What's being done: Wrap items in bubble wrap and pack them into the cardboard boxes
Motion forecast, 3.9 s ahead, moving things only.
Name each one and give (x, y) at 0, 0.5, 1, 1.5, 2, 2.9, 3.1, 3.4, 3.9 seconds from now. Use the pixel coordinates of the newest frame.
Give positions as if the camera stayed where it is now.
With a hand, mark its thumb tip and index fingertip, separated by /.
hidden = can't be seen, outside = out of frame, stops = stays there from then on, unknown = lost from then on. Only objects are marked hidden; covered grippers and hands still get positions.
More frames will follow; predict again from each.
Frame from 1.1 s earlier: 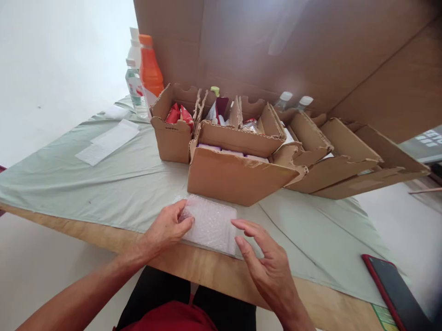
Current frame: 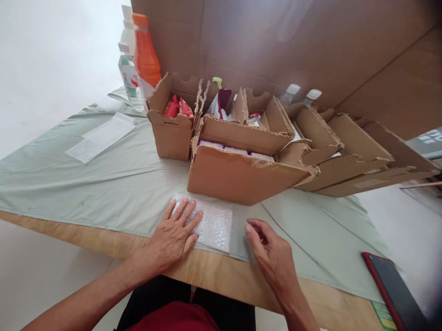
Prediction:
folded bubble wrap sheet: (204, 223) (198, 227) (211, 249) (252, 146) (253, 150) (257, 175) (218, 196) (260, 181) (67, 172)
open cardboard box with purple-and-white packs: (244, 173) (244, 173) (244, 173) (244, 173) (244, 173) (253, 188) (214, 207) (270, 199) (82, 190)
left hand: (196, 232)/(201, 214) (177, 219)/(170, 192) (184, 233)/(187, 239) (223, 138)/(217, 145) (246, 125)/(226, 141) (214, 193)/(200, 157) (174, 210)/(159, 170) (216, 206)/(186, 150) (78, 235)/(2, 217)
right hand: (244, 224)/(241, 224) (227, 226)/(232, 233) (258, 241)/(260, 237) (290, 153)/(296, 158) (277, 148)/(289, 150) (291, 210)/(308, 182) (272, 232)/(294, 194) (316, 215)/(346, 181) (135, 150)/(140, 131)

